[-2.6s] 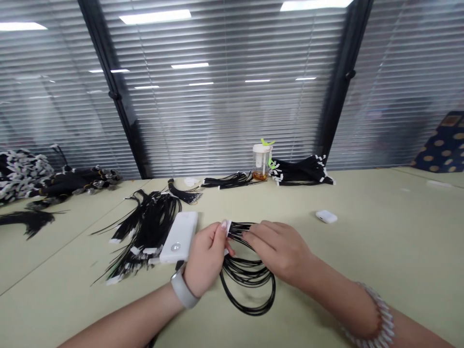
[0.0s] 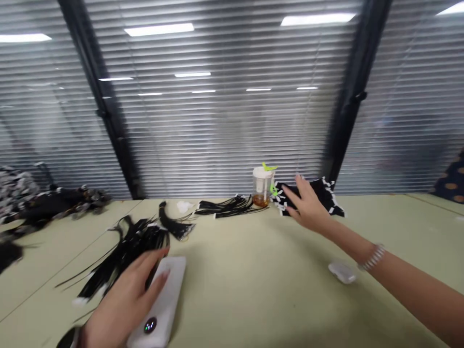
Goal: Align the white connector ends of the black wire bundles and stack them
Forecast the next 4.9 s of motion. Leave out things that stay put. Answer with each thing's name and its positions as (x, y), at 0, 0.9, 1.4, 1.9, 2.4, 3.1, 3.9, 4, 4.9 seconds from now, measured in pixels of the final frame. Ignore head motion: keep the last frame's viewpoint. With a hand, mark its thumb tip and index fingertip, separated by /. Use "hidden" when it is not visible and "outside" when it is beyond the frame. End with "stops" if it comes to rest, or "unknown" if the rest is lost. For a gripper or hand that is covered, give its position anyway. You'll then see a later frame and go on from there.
black wire bundle with white connectors: hidden (140, 258) (152, 235) (245, 213) (260, 323) (242, 286) (262, 347) (262, 345) (239, 306)
left hand: (164, 279)/(168, 257) (148, 241)/(143, 240) (129, 215)/(134, 224) (203, 283)/(210, 265) (213, 303)/(210, 293) (200, 298)/(201, 283) (197, 335)/(215, 338) (205, 332)/(215, 331) (206, 285)/(204, 296)
right hand: (289, 206)/(283, 191) (281, 328)/(263, 308) (234, 318)/(228, 269) (260, 223)/(253, 218) (271, 311)/(287, 326) (309, 291)/(309, 291) (302, 267)/(304, 264) (301, 272)/(301, 261) (277, 245)/(275, 230)

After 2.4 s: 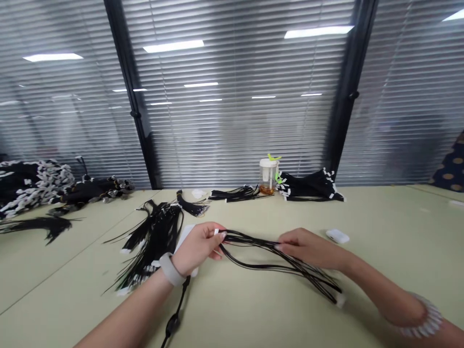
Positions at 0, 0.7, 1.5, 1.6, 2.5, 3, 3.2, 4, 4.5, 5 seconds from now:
black wire bundle with white connectors: (268, 251) (254, 234) (270, 268) (270, 266) (252, 241) (243, 254) (242, 256) (237, 261) (239, 256) (246, 262)
left hand: (234, 234)/(229, 235) (224, 231)/(222, 227) (220, 264)/(233, 269) (226, 261)/(233, 264) (225, 234)/(223, 243) (217, 217)/(218, 232) (218, 218)/(219, 233) (220, 219)/(222, 235) (211, 215)/(216, 229) (213, 224)/(219, 234)
right hand: (277, 246)/(289, 258) (308, 243)/(309, 243) (301, 214)/(303, 214) (299, 215)/(300, 211) (281, 191)/(280, 185) (230, 223)/(240, 229) (223, 230)/(228, 234) (242, 221)/(241, 221) (252, 240)/(263, 237) (239, 256)/(250, 274)

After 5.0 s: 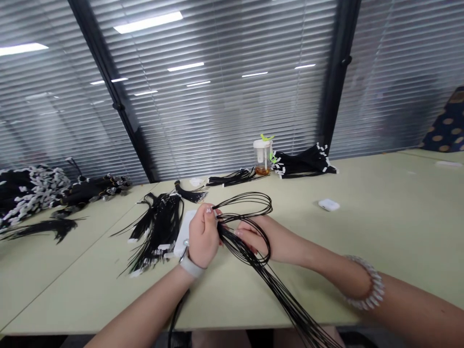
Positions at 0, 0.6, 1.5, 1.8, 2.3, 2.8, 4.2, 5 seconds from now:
black wire bundle with white connectors: (245, 237) (239, 232) (248, 257) (249, 256) (249, 257) (250, 259) (252, 252) (254, 258)
left hand: (211, 206)/(219, 216) (217, 203)/(220, 217) (225, 211)/(230, 231) (226, 212)/(231, 232) (228, 213)/(231, 232) (234, 214)/(232, 235) (232, 210)/(230, 228) (238, 215)/(232, 235)
right hand: (238, 232)/(249, 246) (277, 192)/(264, 185) (251, 217)/(259, 223) (251, 219)/(258, 224) (252, 219)/(259, 223) (247, 224)/(249, 229) (249, 250)/(266, 253) (245, 246)/(253, 254)

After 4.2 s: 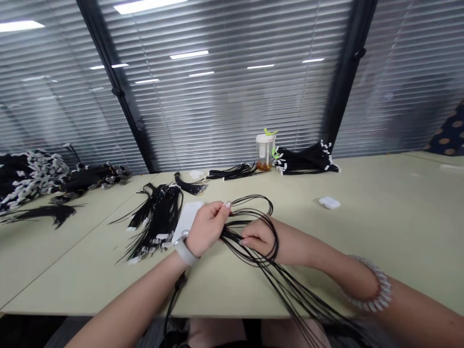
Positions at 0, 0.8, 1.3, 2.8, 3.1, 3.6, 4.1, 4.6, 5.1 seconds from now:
black wire bundle with white connectors: (250, 245) (252, 251) (251, 239) (254, 253) (253, 255) (254, 260) (247, 238) (250, 248) (251, 249)
left hand: (232, 203)/(229, 221) (237, 208)/(231, 227) (230, 205)/(230, 222) (231, 209)/(232, 230) (230, 209)/(232, 230) (232, 211)/(234, 232) (221, 200)/(227, 220) (224, 206)/(229, 224) (227, 205)/(229, 224)
right hand: (247, 242)/(264, 247) (243, 238)/(251, 247) (287, 197)/(284, 202) (253, 211)/(257, 221) (252, 213)/(255, 222) (248, 217)/(250, 225) (252, 220)/(266, 210) (242, 237)/(252, 249) (253, 242)/(257, 250)

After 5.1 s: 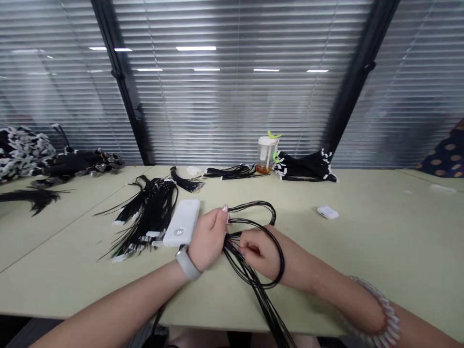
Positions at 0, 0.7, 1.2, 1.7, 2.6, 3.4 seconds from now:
black wire bundle with white connectors: (249, 256) (250, 254) (249, 258) (249, 258) (247, 268) (250, 263)
right hand: (251, 248)/(256, 257) (264, 205)/(256, 197) (253, 219)/(254, 226) (256, 224)/(252, 228) (250, 239)/(254, 248) (251, 226)/(251, 233)

